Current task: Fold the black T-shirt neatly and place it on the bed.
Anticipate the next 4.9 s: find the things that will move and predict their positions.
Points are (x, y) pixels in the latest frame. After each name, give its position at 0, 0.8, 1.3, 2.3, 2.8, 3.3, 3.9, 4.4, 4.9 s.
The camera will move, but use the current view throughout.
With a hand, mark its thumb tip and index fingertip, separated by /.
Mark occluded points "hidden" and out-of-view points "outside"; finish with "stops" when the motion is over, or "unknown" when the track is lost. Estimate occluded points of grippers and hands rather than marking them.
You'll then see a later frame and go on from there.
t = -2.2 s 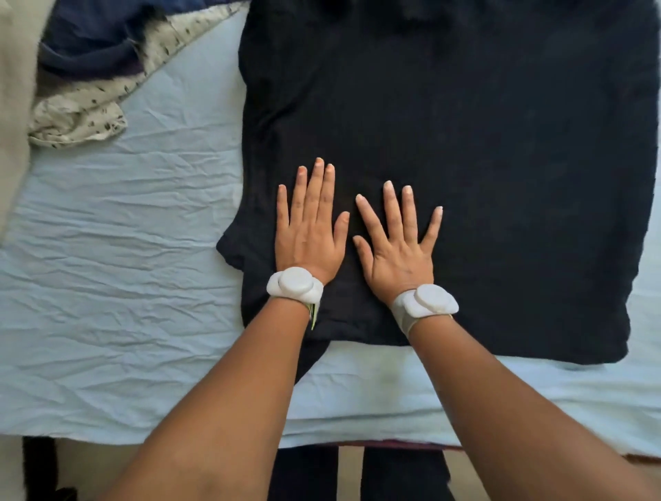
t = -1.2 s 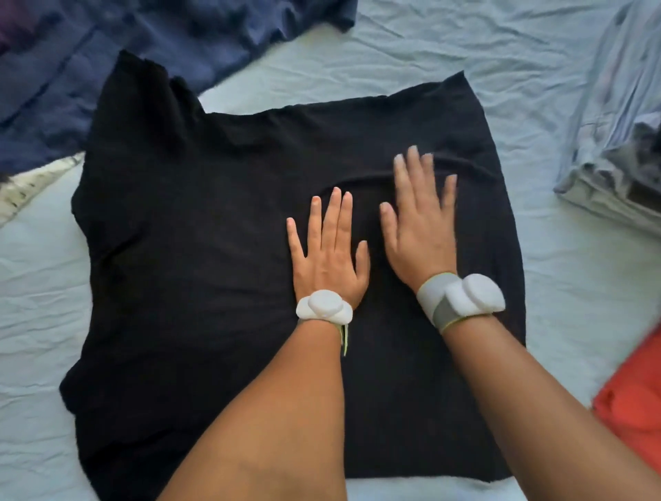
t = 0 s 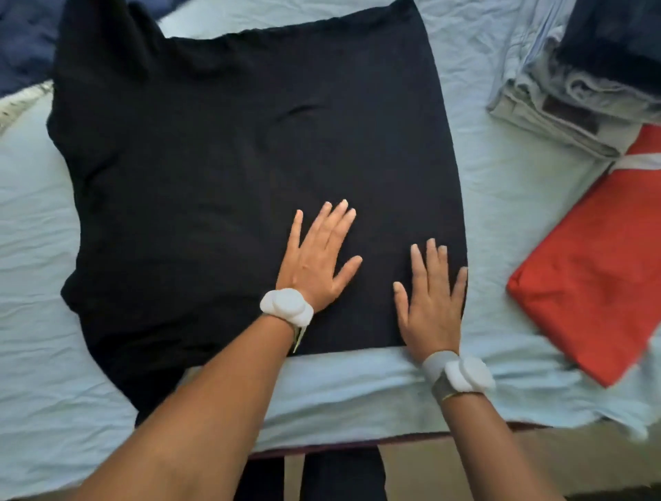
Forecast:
black T-shirt with white lettering: (263, 186) (243, 139) (239, 154) (219, 146) (205, 150) (215, 142) (267, 156) (257, 160) (257, 176)
left hand: (355, 252)/(346, 207) (304, 163)/(303, 130) (158, 202)/(175, 211) (89, 195)/(94, 188) (62, 181)/(114, 198) (123, 206)/(70, 165) (257, 96)/(248, 52) (237, 72)/(237, 68) (170, 103)/(166, 90)
right hand: (401, 281)/(419, 248) (425, 155)/(422, 121) (179, 291)/(209, 238) (164, 139)/(211, 127) (194, 214)/(196, 246) (205, 186)/(209, 154) (270, 107)/(283, 66) (379, 95)/(371, 72) (222, 160)/(214, 140)

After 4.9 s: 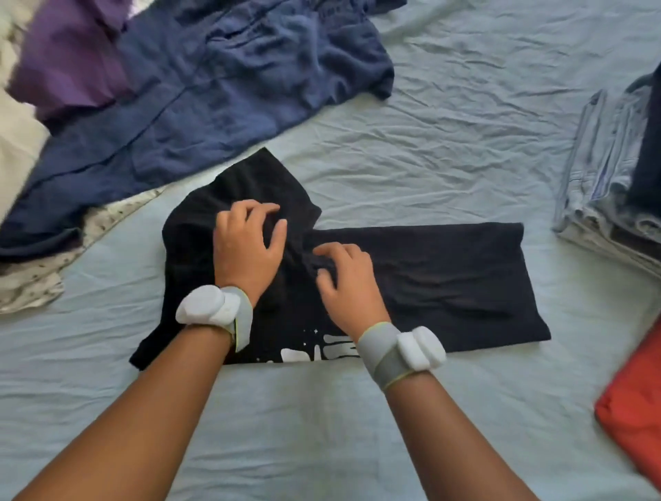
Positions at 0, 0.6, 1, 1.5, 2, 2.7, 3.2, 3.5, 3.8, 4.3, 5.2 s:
black T-shirt with white lettering: (346, 284) (280, 298) (294, 321) (332, 303) (340, 297) (253, 318) (135, 338) (12, 265) (214, 336) (233, 328) hidden
left hand: (277, 217)/(270, 204) (160, 215)/(150, 231) (222, 286)/(213, 251) (349, 318)/(336, 281) (465, 291)/(432, 251) (232, 287)/(230, 258) (152, 261)/(210, 276) (45, 201)/(163, 193) (189, 318)/(226, 329) (230, 333)/(222, 342) outside
right hand: (318, 270)/(310, 250) (256, 272)/(262, 258) (288, 304)/(284, 277) (362, 292)/(381, 260) (488, 273)/(515, 254) (337, 297)/(349, 269) (228, 267)/(225, 250) (159, 315)/(82, 287) (253, 394)/(230, 366) (291, 339)/(334, 306) outside

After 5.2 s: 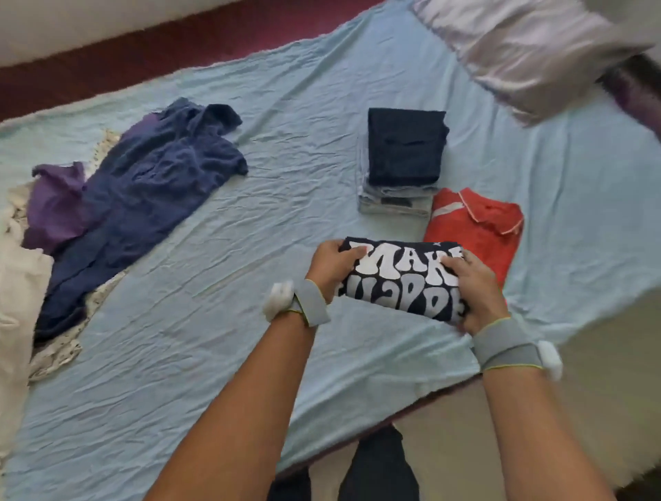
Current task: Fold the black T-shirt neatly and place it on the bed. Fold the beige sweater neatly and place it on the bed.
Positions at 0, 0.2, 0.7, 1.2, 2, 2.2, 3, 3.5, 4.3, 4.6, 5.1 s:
black T-shirt with white lettering: (403, 274) (488, 225) (472, 255) (455, 255) stops
beige sweater: (19, 310) (19, 310) (19, 310) (19, 310) (19, 310) (18, 358) outside outside (12, 394) (71, 369) (10, 323)
left hand: (366, 251)/(370, 252) (447, 200)/(445, 203) (419, 282)/(410, 274) (334, 247)/(334, 245) outside outside outside outside unknown
right hand: (440, 262)/(435, 251) (523, 217)/(525, 203) (473, 309)/(491, 294) (357, 262)/(353, 252) (19, 380)/(24, 377) (17, 393)/(21, 380) outside outside unknown

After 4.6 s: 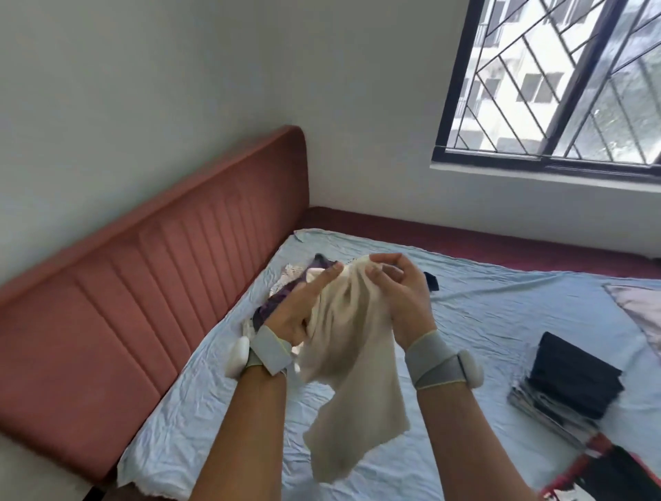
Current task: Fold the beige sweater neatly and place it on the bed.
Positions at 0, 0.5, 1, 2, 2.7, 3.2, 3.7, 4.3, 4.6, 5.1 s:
beige sweater: (353, 351) (348, 316) (346, 358) (371, 327) (402, 320) (420, 237) (377, 371) (384, 398) (385, 401) (376, 397)
left hand: (341, 268)/(350, 283) (342, 245)/(343, 242) (342, 253)/(343, 279) (309, 271)/(321, 262) (351, 234)/(358, 235) (357, 204)/(365, 200) (319, 396)/(330, 393) (314, 393)/(302, 384) (304, 384)/(290, 378) (297, 385)/(278, 378)
right hand: (366, 269)/(367, 263) (345, 275)/(345, 273) (329, 275)/(325, 274) (414, 335)/(423, 328) (494, 270)/(484, 264) (488, 241)/(483, 235) (449, 455)/(440, 440) (352, 431)/(357, 413) (331, 408)/(335, 391) (332, 409)/(336, 391)

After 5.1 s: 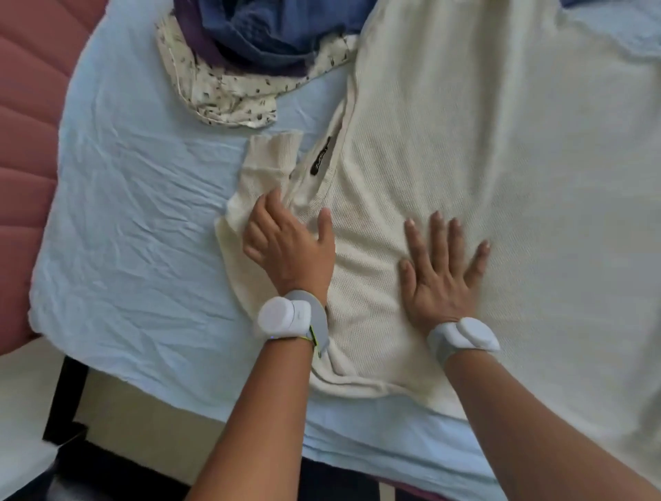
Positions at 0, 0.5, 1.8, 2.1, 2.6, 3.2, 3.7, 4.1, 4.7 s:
beige sweater: (496, 217) (501, 226) (498, 228) (514, 239) (515, 245) (533, 226) (559, 210) (575, 225) (556, 243)
left hand: (324, 211)/(277, 193) (349, 136)/(330, 124) (318, 250)/(289, 253) (355, 280)/(314, 248) (552, 316)/(520, 259) outside outside outside (651, 405)/(651, 348)
right hand: (406, 260)/(415, 220) (406, 260)/(414, 223) (406, 260)/(415, 221) (408, 260)/(419, 219) outside outside outside outside outside

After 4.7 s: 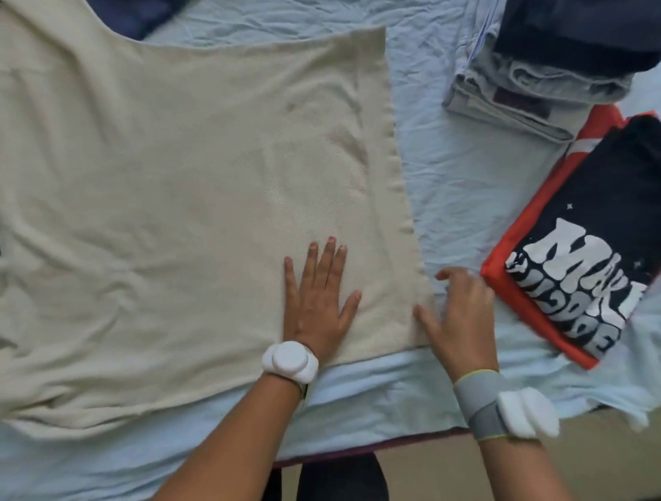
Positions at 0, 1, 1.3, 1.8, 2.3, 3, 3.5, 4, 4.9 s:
beige sweater: (191, 212) (170, 156) (159, 166) (122, 174) (99, 170) (97, 164) (73, 159) (158, 170) (159, 157)
left hand: (356, 291)/(340, 247) (236, 167)/(228, 129) (116, 256)/(112, 229) outside outside outside (15, 213)/outside (128, 211)/(124, 185) (194, 214)/(205, 190)
right hand: (418, 307)/(436, 280) (340, 155)/(329, 132) (179, 291)/(168, 264) (105, 309)/(102, 301) (41, 220)/(33, 205) (21, 221)/(28, 223) (21, 132)/(54, 93) (127, 156)/(169, 141) (292, 159)/(306, 128)

